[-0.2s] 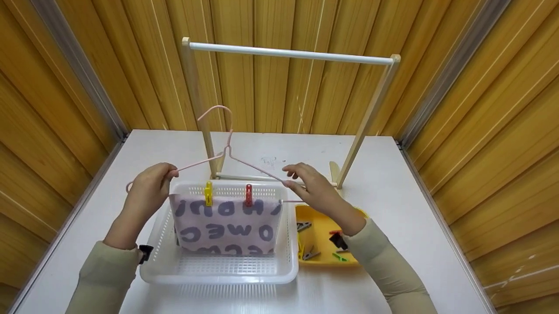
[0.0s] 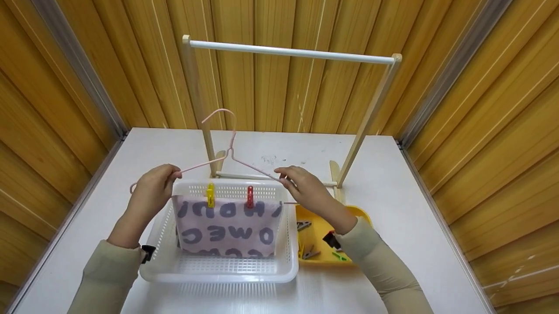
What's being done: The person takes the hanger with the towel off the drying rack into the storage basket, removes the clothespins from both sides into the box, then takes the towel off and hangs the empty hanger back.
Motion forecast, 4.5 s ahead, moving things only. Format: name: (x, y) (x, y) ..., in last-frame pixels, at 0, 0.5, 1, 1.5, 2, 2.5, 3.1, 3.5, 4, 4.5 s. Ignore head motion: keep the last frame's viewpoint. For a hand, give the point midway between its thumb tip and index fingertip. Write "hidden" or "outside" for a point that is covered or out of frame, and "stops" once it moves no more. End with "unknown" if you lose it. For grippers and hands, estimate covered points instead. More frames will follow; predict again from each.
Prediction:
pink wire hanger: (231, 153) (234, 159) (237, 163) (236, 163) (236, 162) (234, 161) (234, 162) (233, 164) (235, 166) (236, 169)
left hand: (184, 179) (190, 186) (195, 189) (205, 183) (224, 189) (228, 194) (226, 199) stops
right hand: (282, 180) (280, 193) (280, 196) (280, 194) (280, 192) (279, 192) stops

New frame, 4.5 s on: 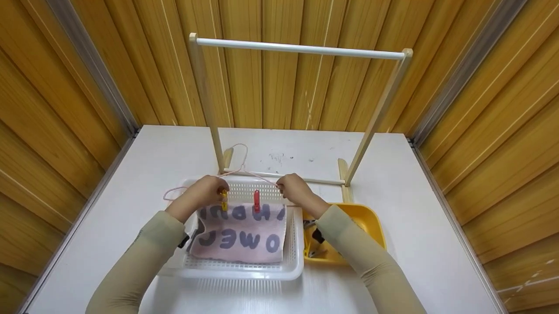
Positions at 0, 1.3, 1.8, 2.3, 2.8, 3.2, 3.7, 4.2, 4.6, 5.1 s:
yellow clothespin: (224, 201) (224, 201) (225, 202) (226, 203) (225, 197) (229, 189) (241, 184) (256, 183) (262, 184) (265, 183)
left hand: (231, 199) (228, 202) (227, 203) (226, 201) (226, 195) (235, 192) (245, 187) (258, 185) (264, 186) (266, 186)
right hand: (283, 191) (283, 189) (286, 187) (288, 185) (289, 182) (288, 179) (278, 185) (268, 188) stops

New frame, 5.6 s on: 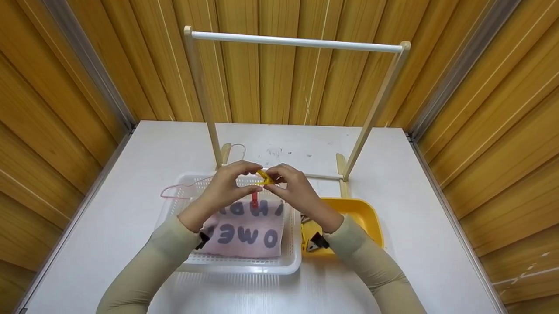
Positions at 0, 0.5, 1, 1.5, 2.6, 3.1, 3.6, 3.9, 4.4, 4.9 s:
yellow clothespin: (266, 178) (292, 180) (315, 193) (324, 202) (319, 223) (319, 224) stops
left hand: (266, 181) (260, 181) (257, 181) (256, 183) (261, 187) (263, 194) (264, 197) (262, 198) stops
right hand: (268, 184) (296, 186) (320, 198) (331, 207) (327, 224) (328, 227) (326, 229) (328, 230) (331, 227) (330, 224)

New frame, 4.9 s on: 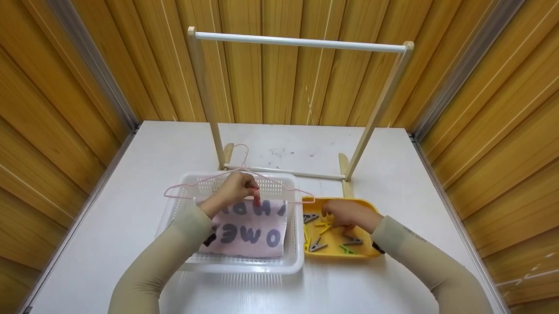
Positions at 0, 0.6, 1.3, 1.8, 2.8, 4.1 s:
red clothespin: (256, 196) (255, 182) (267, 183) (279, 182) (290, 186) (304, 192)
left hand: (262, 195) (261, 183) (272, 185) (283, 185) (295, 187) (285, 188)
right hand: (333, 224) (334, 209) (316, 192) (304, 189) (295, 187) (307, 197)

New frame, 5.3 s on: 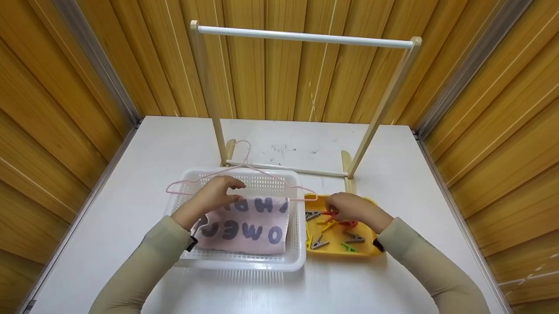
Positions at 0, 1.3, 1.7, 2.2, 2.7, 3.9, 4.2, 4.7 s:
pink wire hanger: (246, 162) (246, 162) (246, 162) (246, 162) (246, 163) (247, 152) (255, 147) (256, 152)
pink towel with gray letters: (243, 224) (243, 224) (243, 224) (243, 224) (242, 225) (245, 215) (250, 200) (247, 193)
left hand: (248, 196) (241, 197) (242, 199) (243, 199) (243, 201) (237, 191) (233, 180) (231, 167)
right hand: (336, 219) (329, 220) (325, 190) (287, 182) (279, 182) (282, 178) (288, 176) (289, 180)

